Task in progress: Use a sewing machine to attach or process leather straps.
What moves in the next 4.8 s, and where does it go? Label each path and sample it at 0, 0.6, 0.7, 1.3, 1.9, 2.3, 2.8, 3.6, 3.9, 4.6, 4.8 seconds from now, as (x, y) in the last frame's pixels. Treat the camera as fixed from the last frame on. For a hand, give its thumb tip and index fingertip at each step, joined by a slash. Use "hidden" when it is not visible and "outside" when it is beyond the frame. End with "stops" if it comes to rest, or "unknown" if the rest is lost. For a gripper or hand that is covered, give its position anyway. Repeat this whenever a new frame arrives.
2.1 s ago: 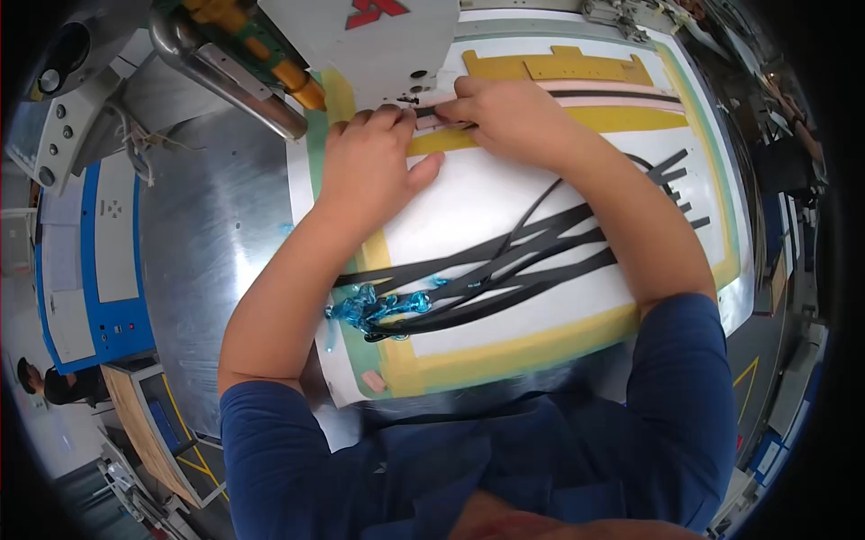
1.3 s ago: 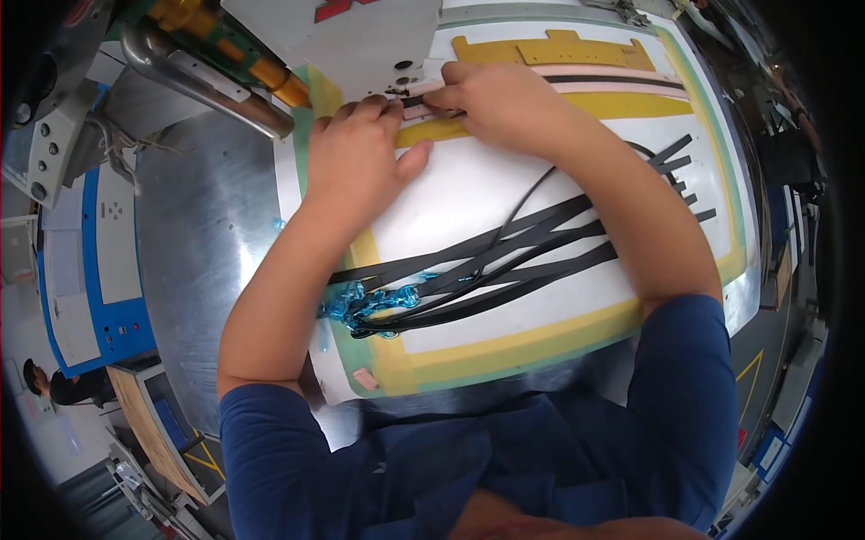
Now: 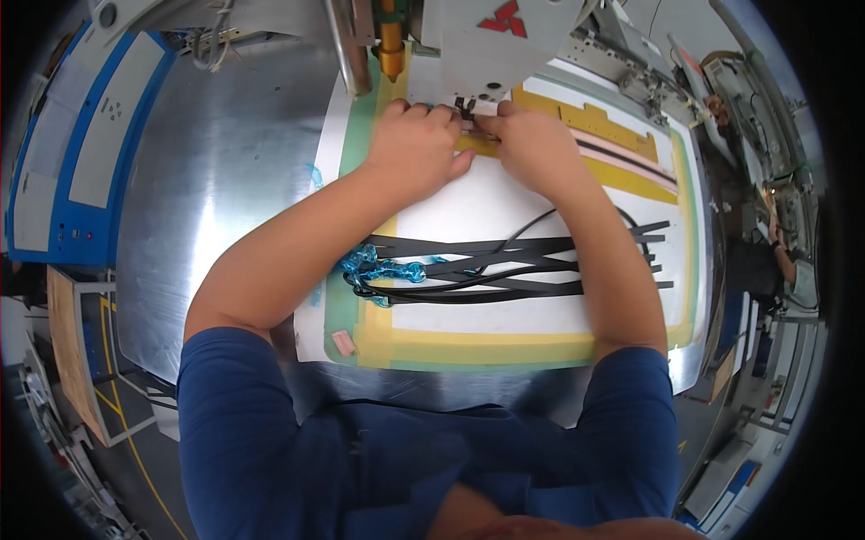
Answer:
black leather strap with blue film tip: (584, 144) (619, 158) (619, 158) (605, 152) (559, 133) (553, 124) (551, 126) (514, 115) (519, 117) (524, 119) (529, 121)
white sewing template board with taped edges: (500, 223) (520, 214) (517, 216) (515, 212) (523, 216) (522, 215) (521, 214) (509, 214) (510, 216) stops
left hand: (464, 157)/(452, 124) (464, 155)/(460, 122) (463, 154)/(460, 121) (496, 169)/(475, 127) (505, 172)/(483, 127) (542, 179)/(517, 130) (556, 181)/(528, 131) (596, 191)/(576, 140) (603, 192)/(578, 148) (620, 200)/(595, 149) (624, 203)/(601, 151)
right hand: (503, 138)/(483, 126) (549, 147)/(529, 136) (553, 148)/(534, 137) (541, 147)/(517, 134) (593, 157)/(571, 139) (586, 156)/(564, 138) (623, 166)/(603, 148) (625, 168)/(607, 148) (630, 170)/(610, 149) (641, 177)/(623, 156) (640, 180)/(627, 160)

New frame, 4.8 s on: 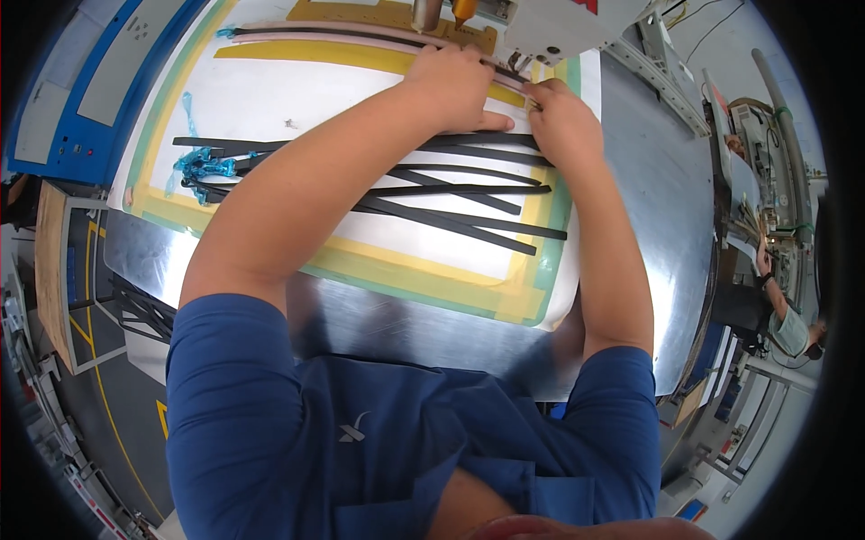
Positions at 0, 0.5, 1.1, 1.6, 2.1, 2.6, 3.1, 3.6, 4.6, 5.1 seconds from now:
black leather strap with blue film tip: (383, 38) (379, 36) (382, 40) (375, 37) (381, 39) (381, 37) (370, 34) (377, 39) (416, 45) (405, 43)
small black thread snips: hidden hidden hidden (531, 95) (528, 87) (544, 73) (527, 88) (538, 94) (403, 46) (341, 36)
white sewing template board with taped edges: (365, 132) (360, 134) (372, 134) (367, 134) (369, 137) (367, 135) (356, 135) (353, 132) (335, 121) (341, 122)
left hand: (503, 128)/(485, 73) (508, 124)/(493, 71) (312, 74)/(315, 36) (302, 71)/(313, 32) (302, 71)/(314, 31) (302, 70)/(313, 29) (311, 69)/(318, 28) (310, 71)/(310, 32) (282, 81)/(297, 47) (292, 74)/(300, 36)
right hand: (538, 109)/(525, 88) (532, 111)/(521, 83) (536, 111)/(533, 89) (526, 104)/(527, 79) (528, 95)/(531, 73) (539, 81)/(546, 59) (525, 92)/(529, 85) (530, 94)/(535, 85) (345, 42)/(361, 46) (335, 40)/(347, 36)

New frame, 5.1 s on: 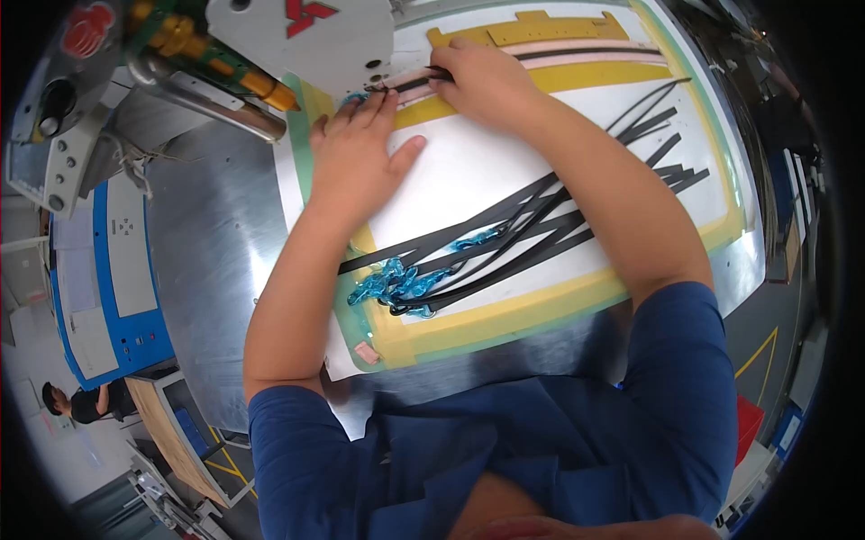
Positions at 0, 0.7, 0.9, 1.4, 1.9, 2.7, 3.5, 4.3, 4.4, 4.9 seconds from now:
black leather strap with blue film tip: (527, 55) (521, 59) (522, 59) (519, 60) (516, 60) (521, 58) (535, 58) (506, 60) stops
small black thread snips: (438, 74) (431, 100) hidden hidden hidden hidden hidden hidden hidden hidden
left hand: (415, 141)/(387, 93) (397, 130)/(372, 94) (400, 130)/(377, 94) (400, 131)/(375, 96) (398, 129)/(372, 95) (412, 130)/(374, 92) (416, 131)/(387, 94) (441, 127)/(408, 93) (441, 126)/(410, 92) (483, 113)/(446, 78)
right hand: (437, 80)/(442, 71) (446, 97)/(420, 87) (451, 94)/(421, 86) (451, 95)/(423, 88) (449, 97)/(416, 89) (444, 100)/(418, 92) (474, 91)/(459, 83) (561, 72)/(528, 61) unknown

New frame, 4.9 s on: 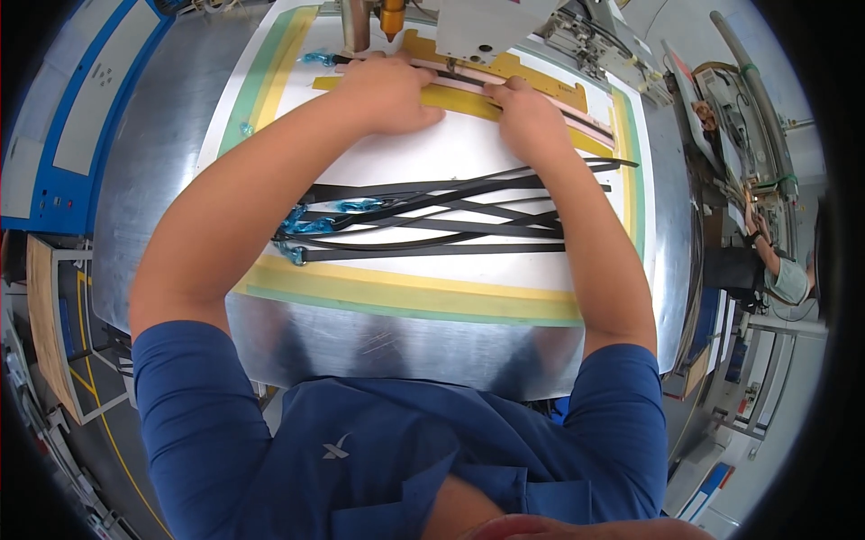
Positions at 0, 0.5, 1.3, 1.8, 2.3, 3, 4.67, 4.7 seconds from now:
black leather strap with blue film tip: (473, 81) (477, 82) (478, 81) (437, 74) (444, 76) (445, 77) (369, 171) (367, 177)
left hand: (431, 113)/(419, 75) (454, 117)/(443, 80) (491, 125)/(477, 89) (505, 127)/(495, 92) (524, 137)/(514, 98) (522, 147)/(519, 102) (203, 273)/(201, 284) (203, 277)/(203, 289)
right hand: (511, 109)/(489, 91) (528, 118)/(503, 96) (565, 133)/(540, 108) (583, 141)/(557, 116) (581, 145)/(560, 119) (573, 156)/(552, 133) (569, 158)/(562, 134) (570, 157)/(560, 132)

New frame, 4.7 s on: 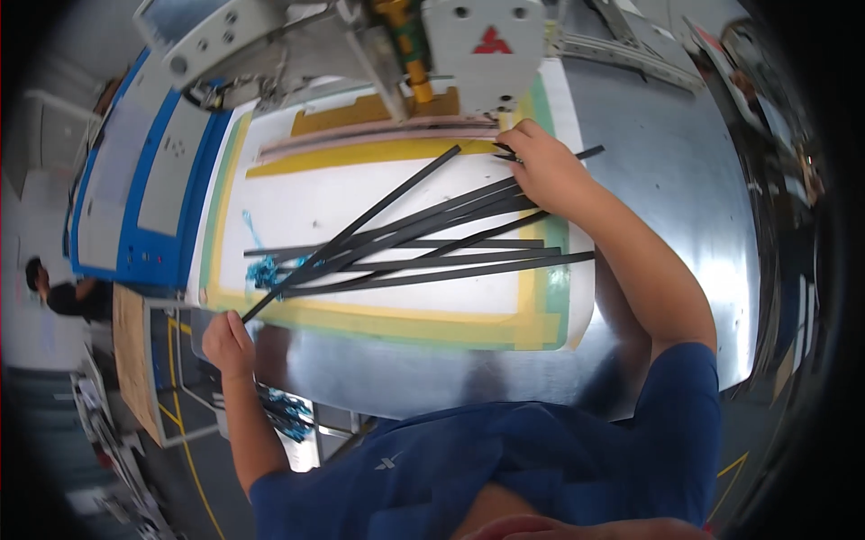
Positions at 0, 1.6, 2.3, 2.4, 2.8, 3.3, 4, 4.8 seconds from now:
black leather strap with blue film tip: (351, 229) hidden (700, 458) (700, 457) hidden hidden hidden hidden
black leather strap with blue film tip: hidden hidden hidden hidden hidden (419, 185) (373, 198) (364, 161)
bundle of black leather straps: (422, 240) (427, 240) (421, 215) (423, 216) (427, 206) (413, 244) (412, 265) (415, 268)
left hand: (228, 314)/(231, 322) (296, 261)/(299, 243) (275, 241)/(274, 235) (275, 240)/(273, 237) (270, 235)/(268, 232) (274, 247)/(271, 235) (249, 238)/(246, 231) (319, 180)/(314, 161)

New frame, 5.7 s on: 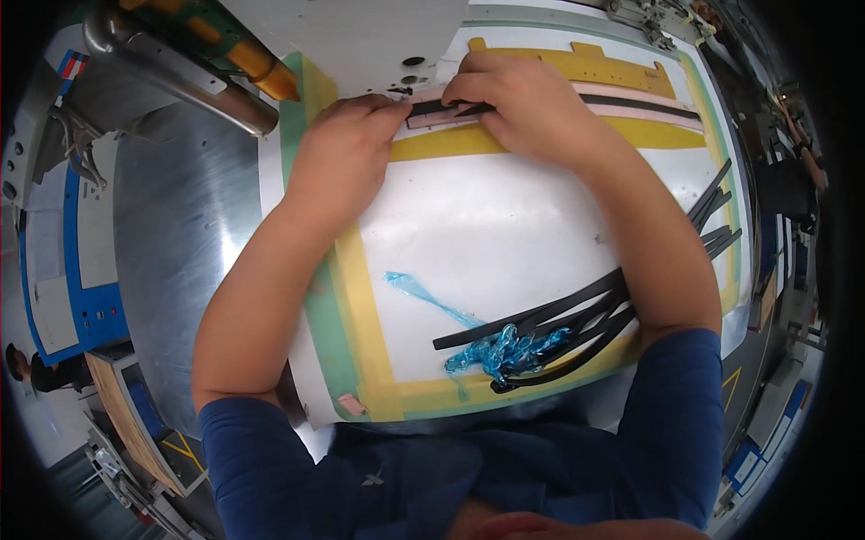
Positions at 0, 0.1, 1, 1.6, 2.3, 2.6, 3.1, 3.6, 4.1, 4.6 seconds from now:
black leather strap with blue film tip: (588, 100) (589, 101) (588, 100) (585, 99) (591, 97) (583, 103) (624, 103) (557, 99) (576, 97) (568, 99)
small black thread snips: (470, 109) (473, 111) (473, 117) (467, 118) (481, 102) hidden hidden hidden hidden (703, 133)
left hand: (389, 129)/(403, 107) (387, 129)/(402, 109) (376, 136)/(405, 114) (370, 140)/(404, 112) (374, 141)/(404, 108) (381, 142)/(408, 113) (377, 146)/(405, 114) (369, 146)/(399, 110) (368, 143)/(396, 110) (391, 141)/(404, 109)
right hand: (485, 110)/(453, 98) (487, 110)/(453, 100) (493, 108)/(446, 104) (487, 107)/(435, 107) (485, 110)/(461, 101) (446, 102)/(459, 90) (460, 105)/(473, 77) (597, 102)/(610, 79) (681, 118)/(697, 105) (698, 132)/(693, 121)

